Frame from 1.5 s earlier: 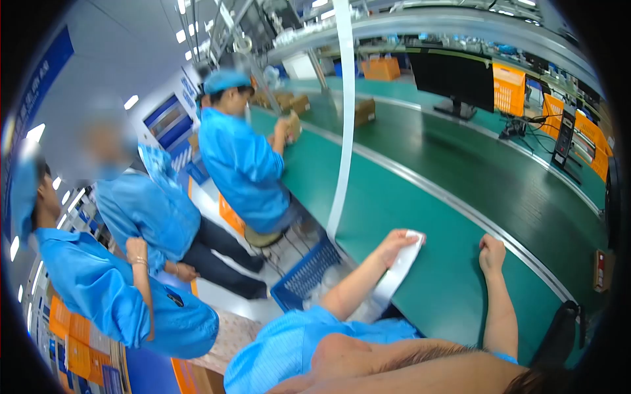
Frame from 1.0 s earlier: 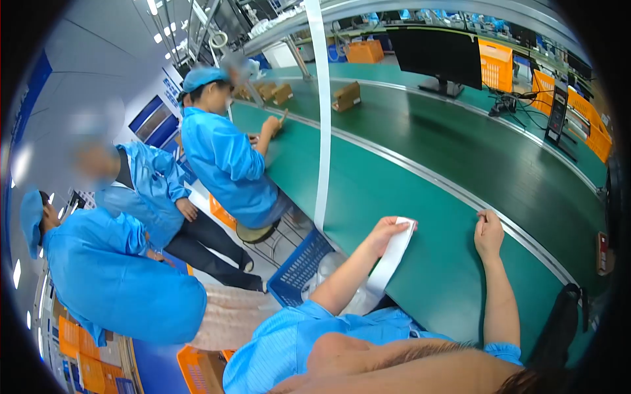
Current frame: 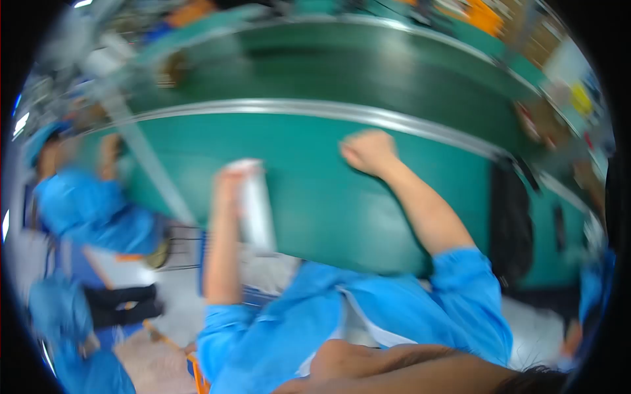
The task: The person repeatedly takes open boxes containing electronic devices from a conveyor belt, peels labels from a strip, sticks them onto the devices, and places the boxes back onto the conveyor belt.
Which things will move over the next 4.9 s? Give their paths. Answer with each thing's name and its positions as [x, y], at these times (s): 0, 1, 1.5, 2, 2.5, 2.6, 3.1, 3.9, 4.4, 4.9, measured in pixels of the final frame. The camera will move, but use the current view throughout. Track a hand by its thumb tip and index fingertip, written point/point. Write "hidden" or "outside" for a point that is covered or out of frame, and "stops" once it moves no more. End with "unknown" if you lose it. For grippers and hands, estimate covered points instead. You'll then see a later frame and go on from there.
white label backing strip: [255, 205] [170, 110] [179, 86] [227, 105] [250, 193] [262, 203] [274, 221] [338, 240] [346, 231] [340, 230]
cardboard box with red device: [173, 69] [173, 69] [173, 69] [229, 54] [339, 127] [338, 129] [363, 148] [372, 192] stops
left hand: [248, 171]/[254, 166] [170, 84]/[168, 86] [176, 67]/[175, 69] [227, 58]/[223, 66] [255, 143]/[262, 144] [265, 160]/[271, 160] [282, 197]/[286, 192] [354, 236]/[355, 228] [356, 239]/[356, 229] [350, 243]/[346, 227]
right hand: [348, 150]/[358, 153] [336, 156]/[332, 130] [336, 155]/[331, 130] [335, 155]/[332, 130] [286, 185]/[283, 162] [288, 171]/[285, 146] [335, 190]/[343, 160] [358, 235]/[355, 223] [362, 235]/[364, 221] [360, 232]/[363, 228]

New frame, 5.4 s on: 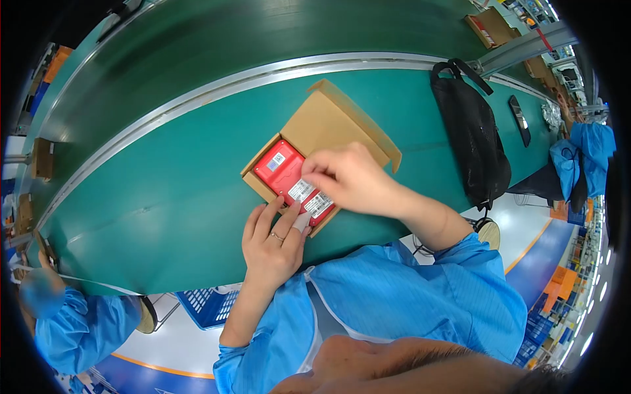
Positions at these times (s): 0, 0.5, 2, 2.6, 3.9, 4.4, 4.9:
white label backing strip: [301, 225] [298, 223] [262, 246] [266, 247] [96, 235] [66, 180] [74, 166]
cardboard box with red device: [42, 159] [42, 159] [42, 159] [42, 159] [42, 159] [42, 159] [52, 131]
left hand: [303, 227]/[301, 217] [306, 224]/[295, 220] [257, 216]/[259, 222] [271, 219]/[270, 211] [67, 197]/[69, 198] [41, 161]/[44, 162] [52, 145]/[53, 146]
right hand: [309, 176]/[309, 173] [308, 176]/[312, 173] outside [284, 218]/[279, 209] [278, 215]/[264, 168] [274, 217]/[259, 168] [272, 216]/[258, 167]

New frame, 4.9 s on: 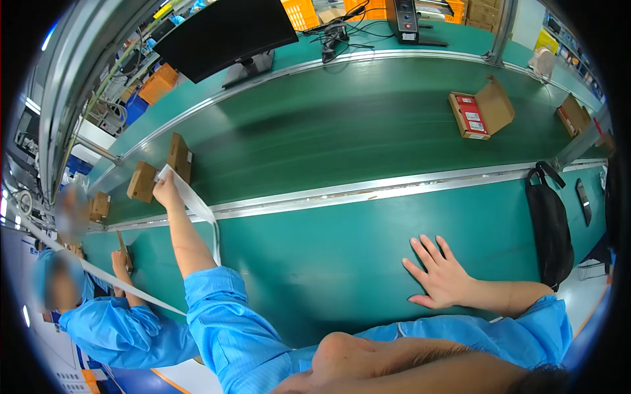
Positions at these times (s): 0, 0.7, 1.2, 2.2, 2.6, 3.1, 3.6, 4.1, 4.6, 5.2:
white label backing strip: [192, 201] [344, 317] [426, 321] [428, 312] [431, 311] [429, 312] [430, 311] [436, 304] [404, 316] [422, 320]
cardboard box with red device: [179, 160] [423, 224] [438, 271] [438, 271] [438, 271] [438, 271] [438, 271] [437, 268] [472, 116] [472, 116]
left hand: [170, 170]/[171, 172] [324, 287]/[326, 276] [431, 317]/[435, 310] [431, 319]/[426, 312] [430, 315]/[428, 312] [427, 314]/[425, 313] [427, 314]/[425, 314] [433, 307]/[432, 305] [406, 295]/[407, 291] [432, 302]/[429, 299]
right hand: [411, 301]/[407, 262] [389, 274]/[389, 246] [445, 318]/[448, 303] [450, 336]/[453, 335] [445, 272]/[445, 272] [443, 273]/[444, 271] [445, 271]/[444, 269] [466, 266]/[470, 260] [506, 136]/[510, 119] [438, 305]/[432, 296]

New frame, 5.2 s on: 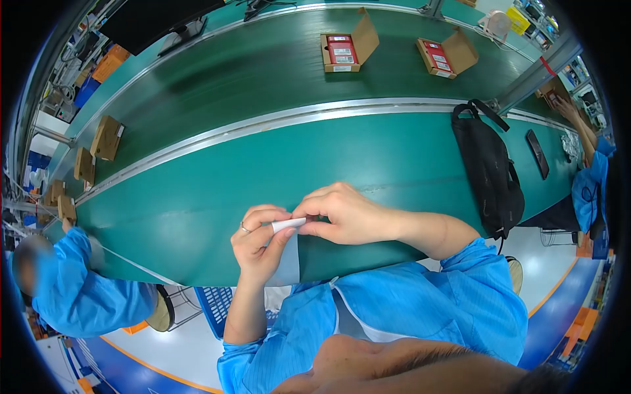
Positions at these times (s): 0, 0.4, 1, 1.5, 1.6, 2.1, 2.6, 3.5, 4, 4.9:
white label backing strip: [286, 248] [280, 254] [276, 256] [276, 257] [273, 256] [173, 242] [122, 181] [176, 243] [281, 278] [293, 250]
cardboard box with red device: [107, 138] [107, 138] [107, 138] [107, 138] [107, 138] [107, 138] [107, 138] [234, 144] [300, 210] [305, 204]
left hand: [297, 228]/[290, 223] [292, 237]/[285, 232] [287, 234]/[279, 231] [286, 239]/[277, 235] [283, 240]/[276, 237] [148, 187]/[147, 199] [100, 149]/[101, 151] [171, 202]/[177, 199] [290, 268]/[290, 262] [295, 249]/[285, 249]
right hand: [305, 231]/[296, 221] [297, 232]/[292, 225] [293, 232]/[289, 224] [293, 233]/[294, 225] [291, 235]/[293, 229] [288, 221]/[280, 197] [283, 227]/[269, 196] [247, 213]/[232, 186] [332, 266]/[320, 248] [300, 206]/[304, 204]

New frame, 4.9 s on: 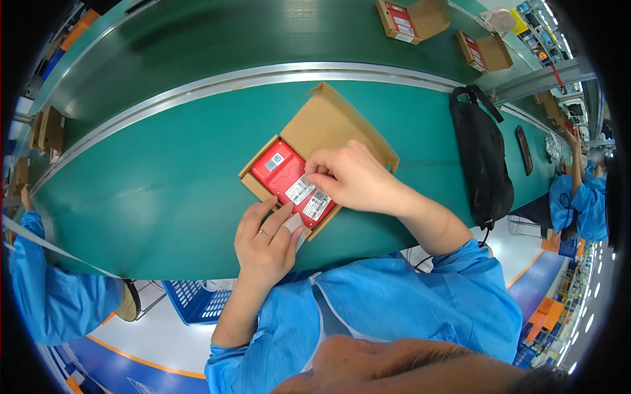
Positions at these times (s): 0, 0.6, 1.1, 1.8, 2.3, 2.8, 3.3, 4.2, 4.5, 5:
white label backing strip: [296, 229] [295, 224] [296, 224] [297, 226] [250, 246] [118, 223] [74, 169] [211, 265] [293, 256] [287, 258]
cardboard box with red device: [304, 174] [304, 174] [304, 174] [308, 171] [320, 88] [336, 7] stops
cardboard box with red device: [51, 131] [51, 131] [51, 131] [51, 131] [51, 131] [51, 131] [51, 131] [261, 155] [297, 188] [297, 188]
left hand: [297, 227]/[286, 228] [298, 227]/[288, 227] [297, 225]/[287, 227] [297, 225]/[290, 223] [242, 220]/[245, 214] [76, 160]/[87, 156] [50, 132]/[55, 132] [203, 237]/[220, 237] [297, 246]/[290, 242] [297, 254]/[290, 250]
right hand: [309, 176]/[313, 174] [307, 175]/[311, 173] [308, 176]/[313, 173] [366, 150]/[366, 120] [383, 57]/[372, 51] [284, 159]/[281, 131] [275, 179]/[258, 144] [266, 236]/[247, 207] [315, 253]/[312, 220] [309, 252]/[307, 241]

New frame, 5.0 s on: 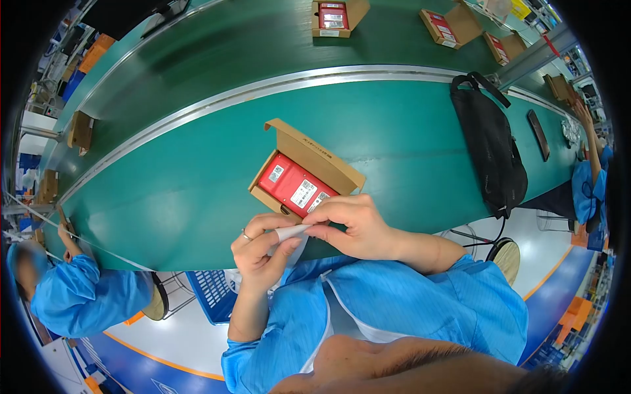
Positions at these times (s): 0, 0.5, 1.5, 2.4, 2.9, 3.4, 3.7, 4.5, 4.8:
white label backing strip: [290, 238] [281, 244] [301, 227] [261, 227] [152, 206] [118, 172] [113, 156] [144, 133] [297, 232]
cardboard box with red device: [302, 180] [302, 180] [302, 180] [327, 145] [315, 21] stops
cardboard box with red device: [81, 131] [81, 131] [81, 131] [81, 131] [81, 131] [81, 131] [81, 131] [141, 97] [282, 138]
left hand: [301, 237]/[293, 232] [286, 238]/[279, 230] [302, 229]/[301, 222] [253, 206]/[258, 197] [107, 151]/[113, 148] [87, 138]/[90, 136] [82, 128]/[84, 125] [124, 119]/[130, 113] [300, 212]/[307, 200]
right hand: [309, 233]/[307, 222] [315, 274]/[319, 270] [307, 183]/[312, 180] [360, 97]/[357, 100] [308, 131]/[300, 101] [302, 152]/[288, 121] [298, 152]/[283, 122] [290, 155]/[278, 123] [299, 176]/[297, 130]

